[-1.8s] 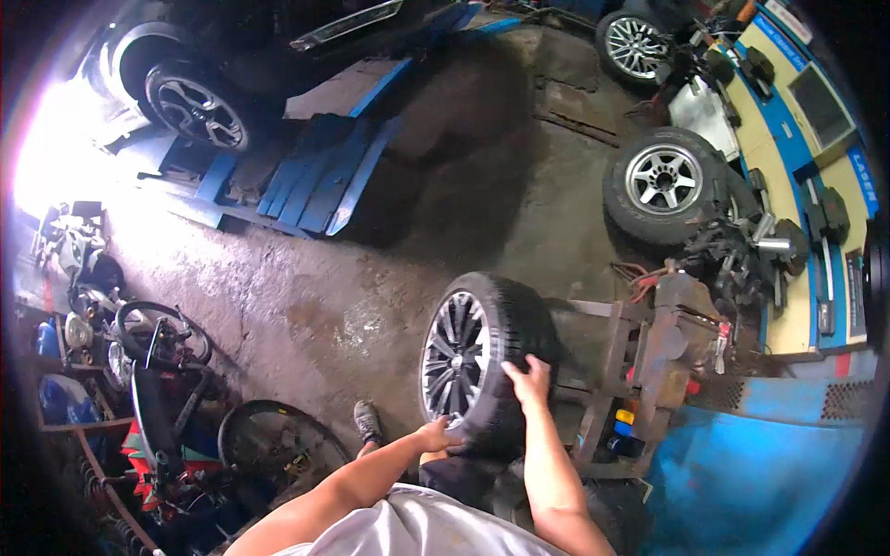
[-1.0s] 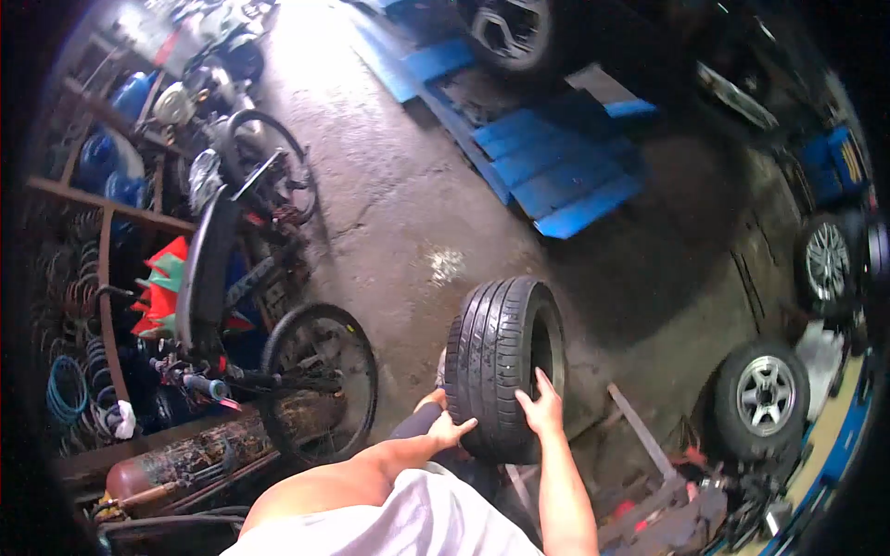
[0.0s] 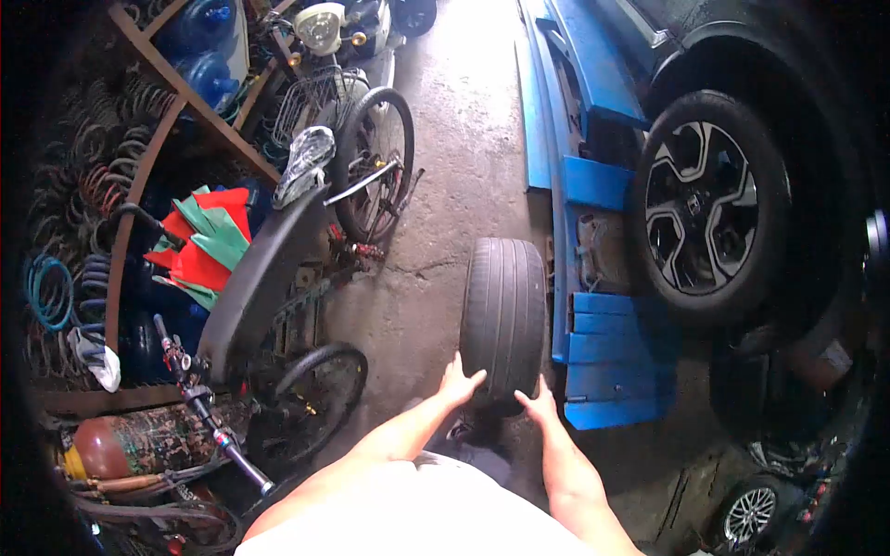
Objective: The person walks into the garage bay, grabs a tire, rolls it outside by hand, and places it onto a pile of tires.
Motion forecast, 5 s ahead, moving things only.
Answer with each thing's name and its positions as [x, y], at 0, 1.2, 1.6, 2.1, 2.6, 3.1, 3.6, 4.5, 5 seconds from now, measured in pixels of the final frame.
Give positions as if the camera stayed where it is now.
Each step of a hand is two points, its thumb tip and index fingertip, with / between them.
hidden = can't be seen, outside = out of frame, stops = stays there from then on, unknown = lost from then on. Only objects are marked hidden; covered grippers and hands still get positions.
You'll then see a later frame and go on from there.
black tire on black spoked alloy rim: [503, 322] [483, 64] [482, 19] outside outside outside outside outside outside
left hand: [484, 376]/[455, 354] [484, 87]/[461, 94] [468, 4]/[460, 14] outside outside outside outside outside outside
right hand: [516, 394]/[541, 374] [506, 84]/[520, 88] [493, 31]/[512, 31] outside outside outside outside outside outside

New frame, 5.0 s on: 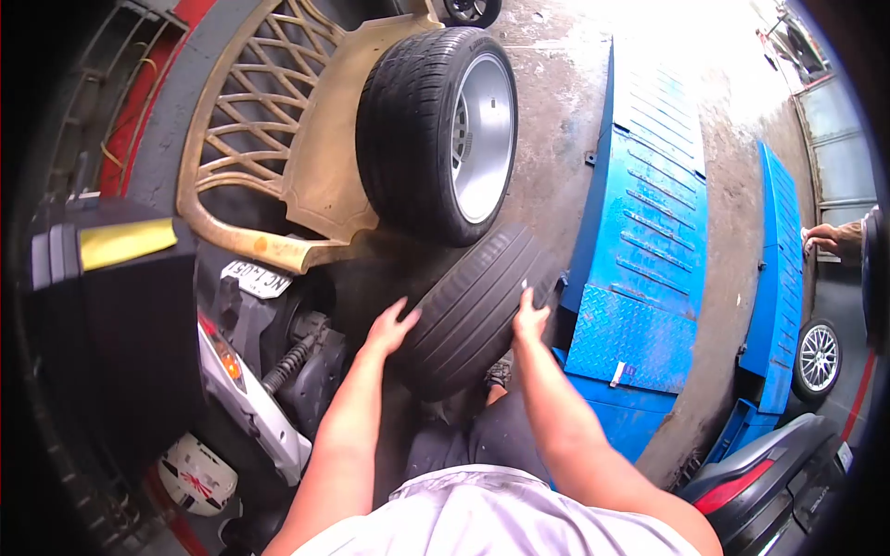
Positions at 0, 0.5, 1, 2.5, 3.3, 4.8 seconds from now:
black tire on black spoked alloy rim: [473, 311] [526, 212] [585, 122] outside outside outside
left hand: [417, 313]/[404, 298] [518, 217]/[493, 198] [563, 178]/[534, 144] outside outside outside
right hand: [527, 289]/[546, 308] [510, 296]/[550, 293] [611, 112]/[629, 115] outside outside outside

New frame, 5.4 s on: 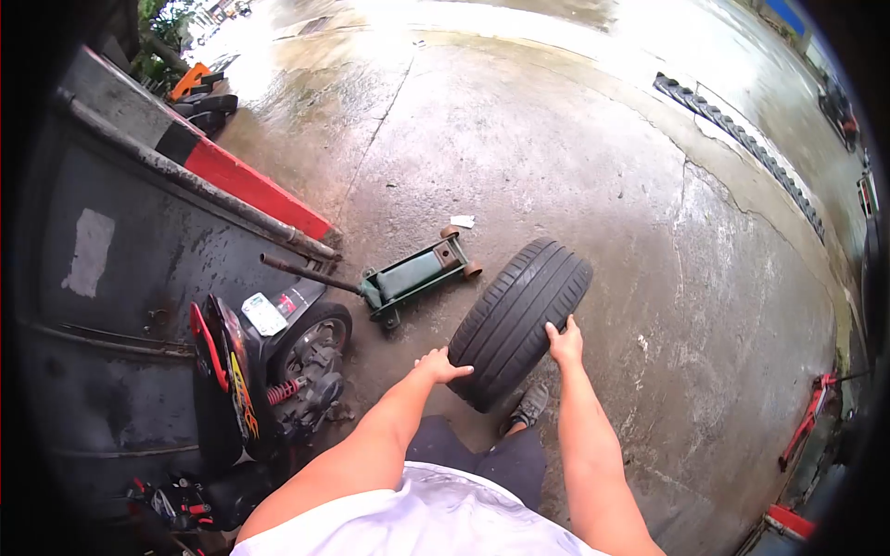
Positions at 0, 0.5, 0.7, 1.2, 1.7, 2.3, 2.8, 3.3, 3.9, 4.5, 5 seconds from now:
black tire on black spoked alloy rim: [519, 322] [556, 193] [548, 151] [514, 83] [477, 46] [421, 23] [379, 18] [344, 13] [314, 19] [292, 24] [275, 29]
left hand: [472, 373]/[445, 348] [551, 245]/[525, 230] [545, 189]/[522, 186] [512, 96]/[492, 97] [377, 65]/[372, 71] [333, 70]/[332, 80] [288, 19]/[286, 22] [284, 47]/[280, 55] [260, 34]/[258, 36] [253, 46]/[253, 50] [234, 49]/[233, 52]
right hand: [543, 327]/[577, 314] [582, 230]/[601, 219] [575, 153]/[591, 146] [536, 103]/[556, 90] [497, 40]/[509, 35] [431, 13]/[449, 6] [382, 9]/[397, 5] [344, 6]/[357, 2] [316, 10]/[324, 12] [295, 14]/[303, 15] [276, 21]/[283, 20]

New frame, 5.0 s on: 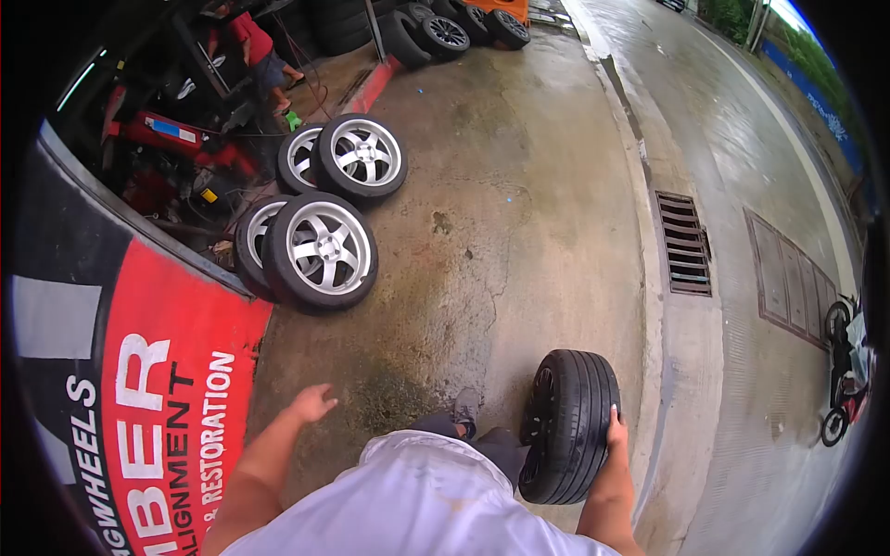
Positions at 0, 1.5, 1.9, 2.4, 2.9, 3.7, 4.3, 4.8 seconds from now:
black tire on black spoked alloy rim: [569, 425] [564, 139] [544, 94] [521, 61] [505, 47] [480, 33] [466, 38] [466, 38]
left hand: [334, 410]/[328, 399] [483, 20]/[483, 20] [436, 59]/[433, 65] [449, 13]/[446, 15] [438, 31]/[436, 34] [415, 17]/[414, 19] [441, 18]/[441, 21] [443, 6]/[441, 10]
right hand: [615, 407]/[624, 420] [578, 101]/[590, 116] [550, 52]/[558, 63] [521, 27]/[532, 34] [503, 22]/[515, 24] [474, 9]/[484, 12] [455, 14]/[465, 13] [472, 19]/[475, 19]

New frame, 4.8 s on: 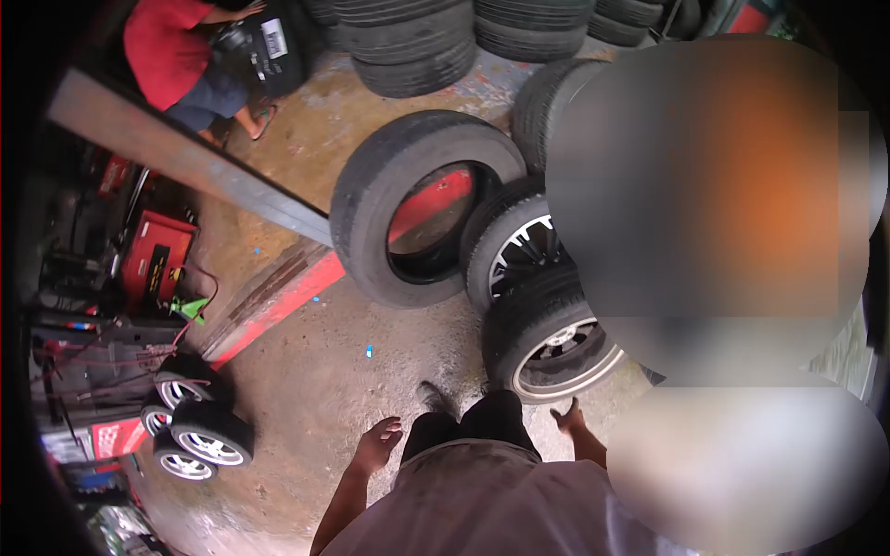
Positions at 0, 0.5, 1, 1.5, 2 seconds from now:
left hand: [400, 436]/[396, 423] [355, 517]/[353, 514] [388, 555]/[385, 553] [289, 489]/[289, 485] [228, 414]/[231, 411]
right hand: [550, 410]/[578, 395] [507, 361]/[512, 352] [415, 439]/[425, 428] [288, 376]/[300, 367] [266, 321]/[272, 310]

